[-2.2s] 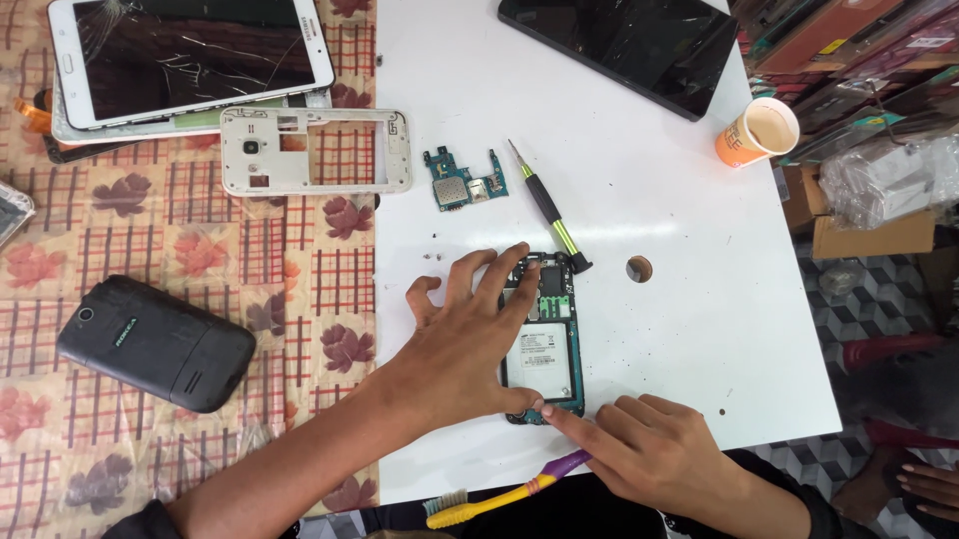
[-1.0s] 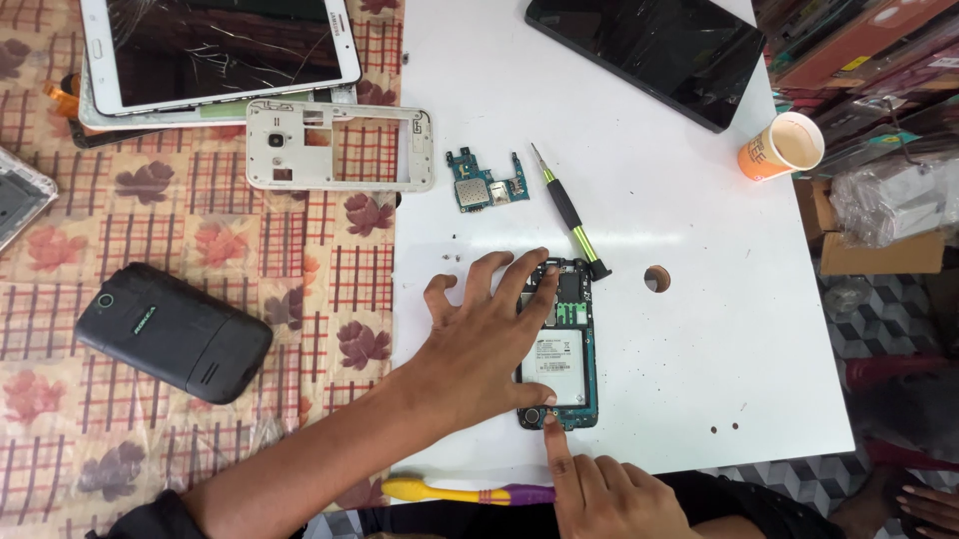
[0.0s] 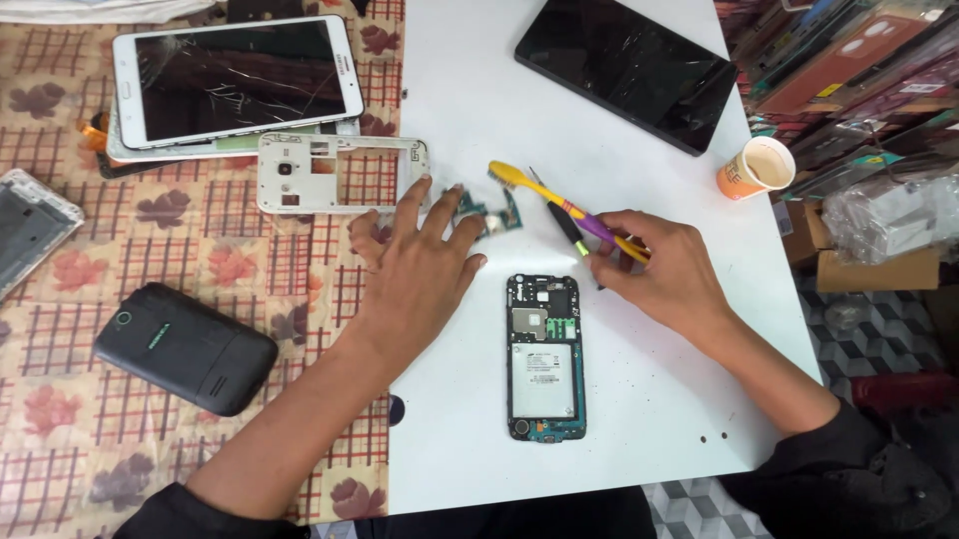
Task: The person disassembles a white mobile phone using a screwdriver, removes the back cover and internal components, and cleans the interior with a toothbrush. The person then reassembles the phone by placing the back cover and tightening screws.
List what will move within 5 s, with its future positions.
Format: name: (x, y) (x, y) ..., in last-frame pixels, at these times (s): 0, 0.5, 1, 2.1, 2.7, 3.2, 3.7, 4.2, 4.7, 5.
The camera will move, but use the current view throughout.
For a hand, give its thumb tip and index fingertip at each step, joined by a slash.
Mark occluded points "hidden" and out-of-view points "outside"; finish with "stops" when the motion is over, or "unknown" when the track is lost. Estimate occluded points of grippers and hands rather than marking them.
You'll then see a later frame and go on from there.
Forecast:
yellow and purple toothbrush: (577, 214) (594, 194) (614, 181) (588, 211) (611, 163) (630, 164) (619, 189) (595, 218) (588, 228) (583, 229)
teal circuit board: (489, 219) (478, 249) (492, 273) (464, 237) (498, 254) (542, 288) (561, 324) (564, 323) (556, 324) (538, 318)
left hand: (475, 262)/(474, 228) (474, 278)/(456, 226) (501, 317)/(479, 224) (453, 270)/(432, 207) (476, 282)/(483, 220) (524, 322)/(506, 277) (509, 334)/(535, 305) (527, 352)/(534, 299) (534, 356)/(542, 284) (511, 351)/(518, 272)
right hand: (596, 265)/(601, 226) (607, 236)/(625, 206) (629, 226)/(643, 196) (610, 251)/(616, 221) (629, 205)/(637, 185) (637, 196)/(652, 189) (634, 208)/(647, 202) (617, 236)/(626, 221) (611, 246)/(622, 231) (609, 248)/(620, 233)

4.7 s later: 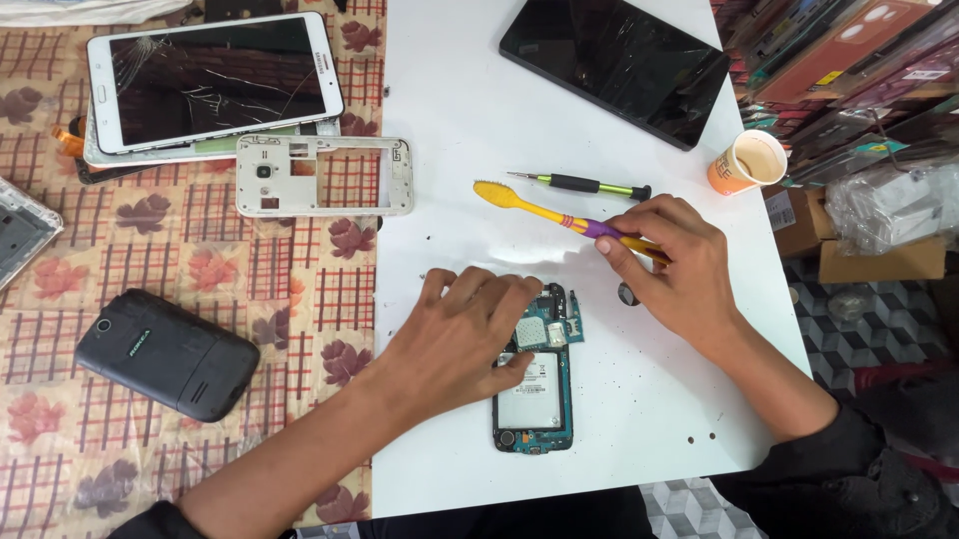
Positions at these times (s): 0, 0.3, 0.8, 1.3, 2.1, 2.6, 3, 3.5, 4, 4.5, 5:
yellow and purple toothbrush: (577, 225) (580, 226) (578, 225) (567, 228) (582, 335) (606, 365) (625, 339) (548, 241) (602, 249) stops
teal circuit board: (542, 326) (523, 320) (522, 324) (522, 329) stops
white phone back frame: (325, 175) (325, 175) (325, 175) (325, 175) (325, 175) (325, 175) (325, 175) (325, 175) (325, 175) (325, 175) (309, 164)
left hand: (523, 357)/(530, 284) (499, 353)/(506, 271) (498, 353)/(517, 278) (503, 324)/(511, 281) (515, 362)/(517, 290) (517, 357)/(516, 293) (516, 359)/(515, 293) (432, 256)/(435, 228) (416, 276)/(407, 270) (415, 269)/(411, 251) (306, 227)/(322, 189)
right hand: (602, 243)/(613, 226) (600, 244)/(612, 228) (596, 247)/(611, 229) (596, 249)/(607, 231) (647, 359)/(606, 327) (686, 410)/(637, 363) (680, 367)/(652, 328) (607, 235)/(593, 207) (632, 203)/(625, 173) (617, 181)/(603, 160) (582, 248)/(570, 225)

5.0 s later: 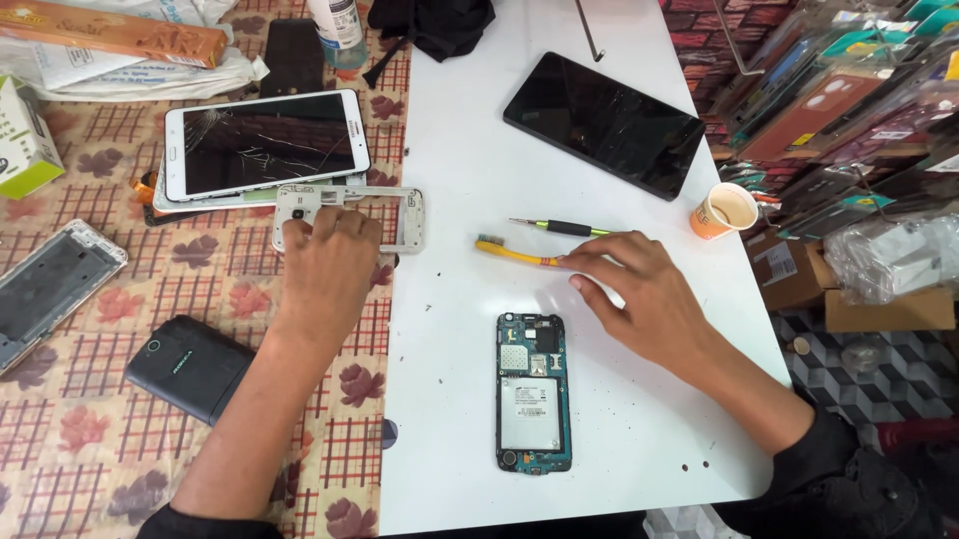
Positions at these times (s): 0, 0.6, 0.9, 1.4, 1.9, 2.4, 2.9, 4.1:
white phone back frame: (349, 214) (538, 326) (533, 382) (522, 390) (531, 388) (531, 389) (532, 396) (541, 377)
left hand: (341, 267)/(357, 235) (472, 337)/(501, 328) (464, 322)/(497, 301) (509, 371)/(518, 307) (518, 371)/(527, 300) (516, 374)/(520, 311) (512, 382)/(511, 325) (536, 361)/(533, 343)
right hand: (574, 283)/(564, 264) (575, 392)/(554, 392) (556, 449)/(536, 452) (556, 485)/(529, 469) (574, 489)/(568, 465) (573, 492)/(567, 467) (583, 493)/(581, 473) (576, 338)/(573, 345)

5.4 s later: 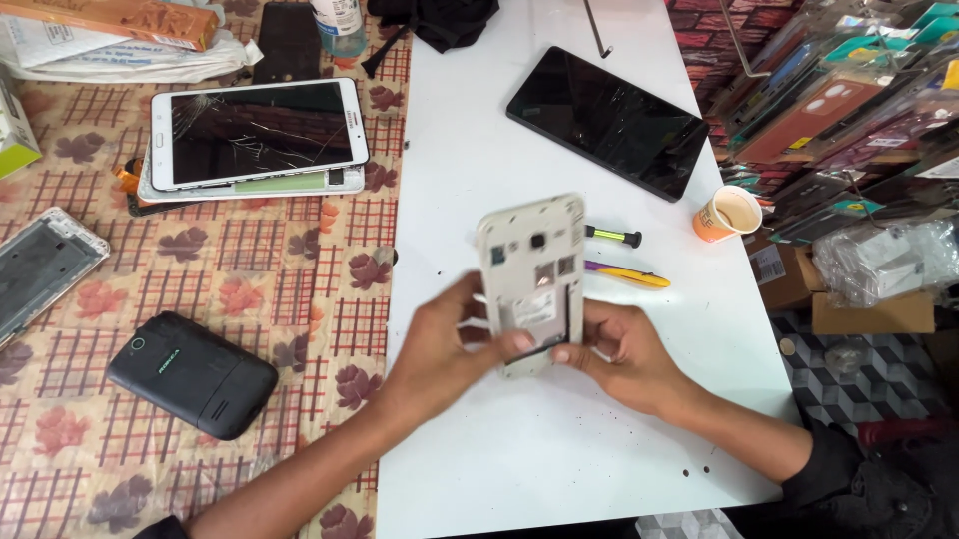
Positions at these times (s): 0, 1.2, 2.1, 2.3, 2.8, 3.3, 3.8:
white phone back frame: (535, 284) (568, 327) (537, 382) (534, 404) (532, 394) (544, 390) (542, 384)
opened phone body: (535, 310) (558, 348) (536, 401) (528, 423) (526, 412) (544, 402) (542, 398)
left hand: (527, 336)/(507, 295) (535, 374)/(516, 372) (514, 322)/(514, 331) (516, 330)/(511, 343) (514, 327)/(512, 316) (478, 295)/(474, 283) (430, 279)/(435, 272)
right hand: (555, 354)/(546, 329) (594, 319)/(582, 303) (561, 375)/(546, 351) (561, 367)/(548, 341) (566, 338)/(555, 328) (552, 333)/(543, 306) (589, 284)/(575, 259)

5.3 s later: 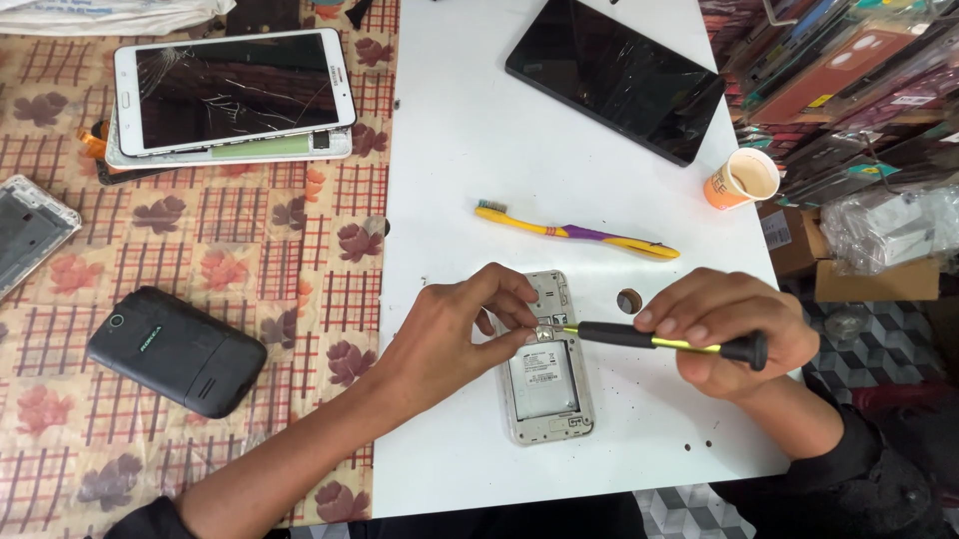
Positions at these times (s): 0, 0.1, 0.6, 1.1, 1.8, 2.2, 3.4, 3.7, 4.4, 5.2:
black and green screwdriver: (637, 338) (627, 343) (620, 344) (623, 352) (621, 357) (612, 362) (583, 415) (579, 411) (572, 406) (569, 415)
left hand: (523, 335)/(521, 299) (528, 342)/(525, 302) (529, 346)/(529, 306) (536, 357)/(547, 313) (537, 361)/(551, 315) (536, 362)/(551, 314) (520, 396)/(531, 340) (510, 368)/(524, 311) stops
right hand: (687, 360)/(694, 327) (674, 370)/(679, 335) (663, 366)/(667, 332) (666, 373)/(667, 335) (669, 381)/(668, 348) (644, 389)/(644, 346) (563, 437)/(599, 404) (558, 432)/(585, 410) (554, 422)/(559, 410) (565, 451)/(565, 422)

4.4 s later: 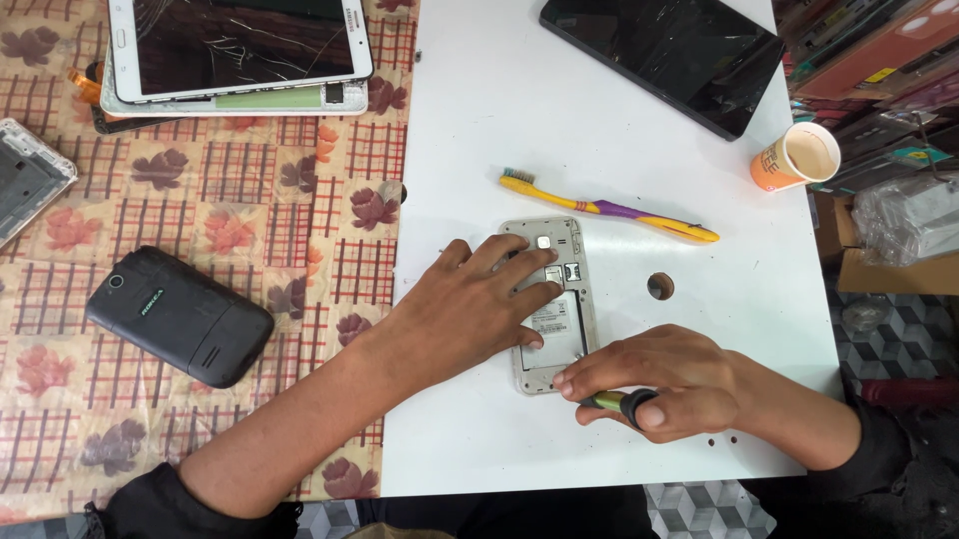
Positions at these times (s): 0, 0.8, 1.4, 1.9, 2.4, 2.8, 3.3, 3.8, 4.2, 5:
black and green screwdriver: (607, 400) (606, 410) (603, 413) (603, 410) (594, 403) (593, 393) (599, 397) (658, 411) (668, 407) (668, 414)
left hand: (529, 351)/(548, 291) (533, 350)/(551, 291) (532, 349)/(552, 288) (531, 352)/(550, 293) (477, 266)/(542, 234) (397, 261)/(426, 249) (404, 249)/(422, 244) (538, 359)/(544, 348) (563, 380)/(572, 353) (566, 387)/(591, 351)
right hand: (581, 412)/(592, 402) (592, 443)/(602, 418) (597, 433)/(583, 407) (589, 425)/(611, 404) (587, 428)/(589, 404) (576, 408)/(600, 388) (598, 393)/(610, 397) (751, 441)/(626, 396) (768, 439)/(648, 392) (766, 446)/(641, 404)

